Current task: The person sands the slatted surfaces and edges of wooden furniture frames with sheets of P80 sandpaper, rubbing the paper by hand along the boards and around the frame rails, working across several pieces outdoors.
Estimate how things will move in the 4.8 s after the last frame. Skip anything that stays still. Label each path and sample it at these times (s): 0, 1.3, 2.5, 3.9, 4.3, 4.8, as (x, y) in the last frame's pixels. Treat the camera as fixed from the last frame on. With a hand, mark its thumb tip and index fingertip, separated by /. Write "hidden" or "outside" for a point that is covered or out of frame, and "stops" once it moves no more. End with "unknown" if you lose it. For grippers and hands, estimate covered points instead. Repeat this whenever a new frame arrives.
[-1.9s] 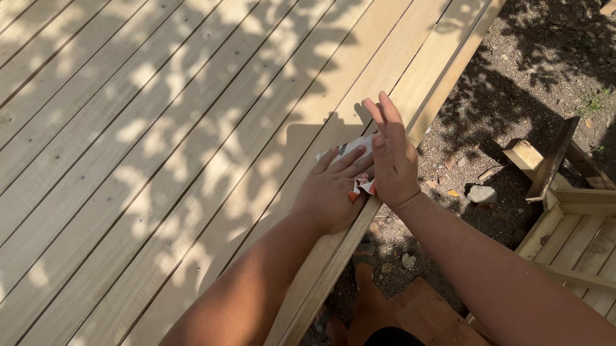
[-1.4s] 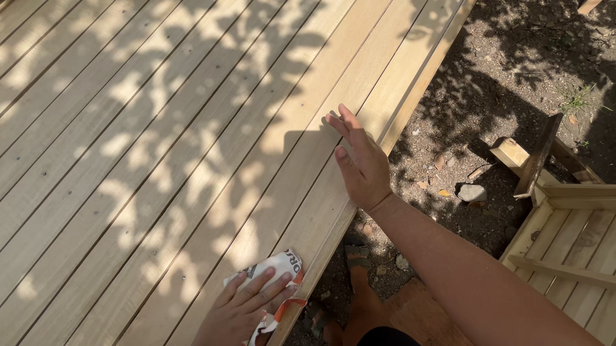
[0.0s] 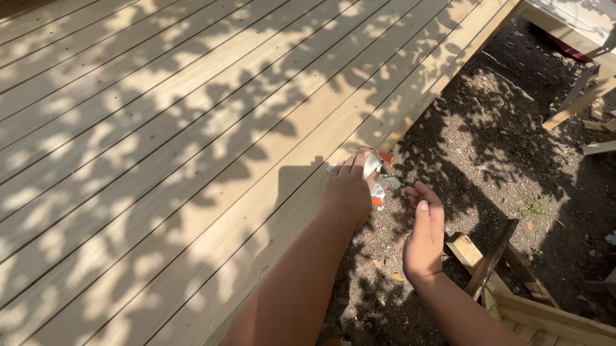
torn orange and white sandpaper sheet: (373, 175) outside outside outside outside outside
left hand: (368, 192)/(366, 164) outside outside outside outside outside
right hand: (423, 199)/(418, 179) outside outside outside outside outside

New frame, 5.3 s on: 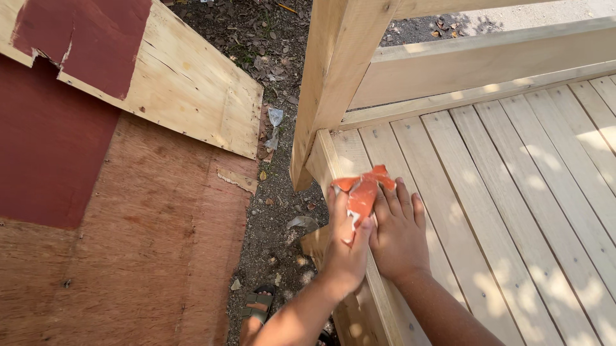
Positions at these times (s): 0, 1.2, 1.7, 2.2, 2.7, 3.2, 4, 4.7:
torn orange and white sandpaper sheet: (361, 195) (312, 162) (305, 173) (301, 168) (344, 160) (398, 160) (512, 244) (514, 244)
left hand: (372, 214)/(360, 177) (336, 181)/(347, 180) (327, 183)/(348, 188) (318, 172)/(340, 172) (349, 206)/(358, 179) (402, 200)/(419, 169) (477, 300)/(501, 241) outside
right hand: (366, 214)/(376, 182) (367, 214)/(377, 180) (368, 214)/(378, 179) (365, 215)/(376, 181) (414, 213)/(432, 185) (552, 298)/(560, 277) outside outside

